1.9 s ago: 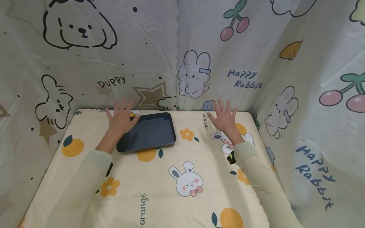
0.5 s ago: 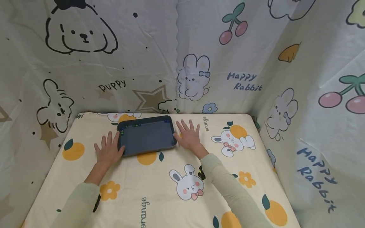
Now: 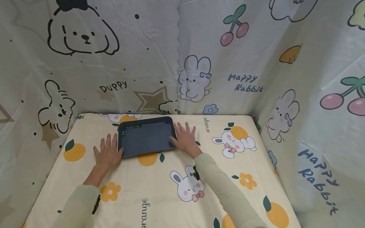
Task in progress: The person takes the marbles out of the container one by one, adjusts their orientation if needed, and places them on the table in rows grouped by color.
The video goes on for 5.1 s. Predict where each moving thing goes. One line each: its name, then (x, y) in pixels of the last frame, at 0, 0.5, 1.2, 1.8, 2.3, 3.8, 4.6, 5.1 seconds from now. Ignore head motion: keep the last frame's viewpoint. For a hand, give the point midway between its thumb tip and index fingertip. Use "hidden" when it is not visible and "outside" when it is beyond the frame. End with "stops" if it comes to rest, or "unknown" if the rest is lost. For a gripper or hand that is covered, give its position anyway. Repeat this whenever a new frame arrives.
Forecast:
dark rectangular tray: (147, 137) (147, 137) (147, 137) (147, 137) (148, 137) (163, 132) (171, 134) (175, 134)

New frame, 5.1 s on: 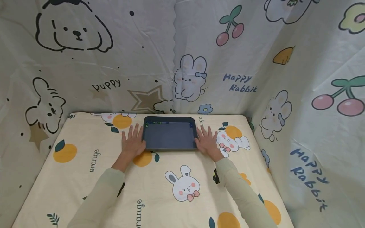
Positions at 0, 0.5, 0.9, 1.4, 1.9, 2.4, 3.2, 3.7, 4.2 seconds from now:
left hand: (144, 133) (147, 134) (147, 134) (148, 134) (150, 134) stops

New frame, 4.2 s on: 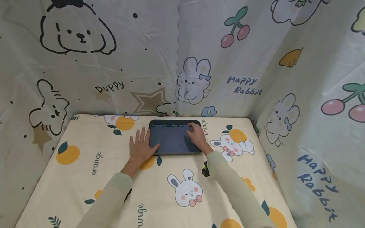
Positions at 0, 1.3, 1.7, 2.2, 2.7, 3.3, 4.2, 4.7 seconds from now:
green glass marble: (182, 125) (181, 126) (182, 126) (182, 127) (179, 138) (164, 161) (163, 167) (163, 168)
right hand: (187, 127) (180, 125) (181, 126) (182, 129) (178, 137) (165, 161) (164, 166) (164, 167)

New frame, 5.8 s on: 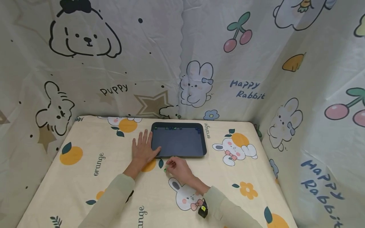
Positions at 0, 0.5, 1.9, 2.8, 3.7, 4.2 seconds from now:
green glass marble: (180, 129) (180, 129) (180, 129) (180, 130) (178, 140) (176, 157)
right hand: (167, 165) (176, 140) (179, 128) (180, 131) (177, 140) (175, 156)

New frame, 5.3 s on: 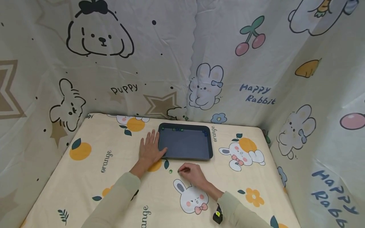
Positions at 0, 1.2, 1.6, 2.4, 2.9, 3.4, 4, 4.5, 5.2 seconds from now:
right hand: (178, 170) (178, 171) (179, 168) (188, 140) (183, 131) (181, 130) (180, 131) (183, 132) (183, 135)

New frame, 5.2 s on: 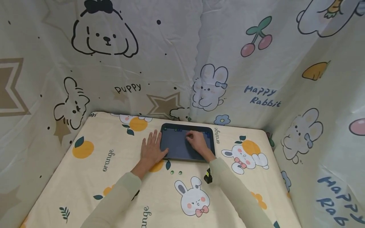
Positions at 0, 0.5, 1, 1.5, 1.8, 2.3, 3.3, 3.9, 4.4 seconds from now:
green glass marble: (187, 136) (186, 143) (187, 158) (189, 166) (190, 170) (190, 173) stops
right hand: (186, 136) (185, 143) (186, 157) (189, 166) (190, 170) stops

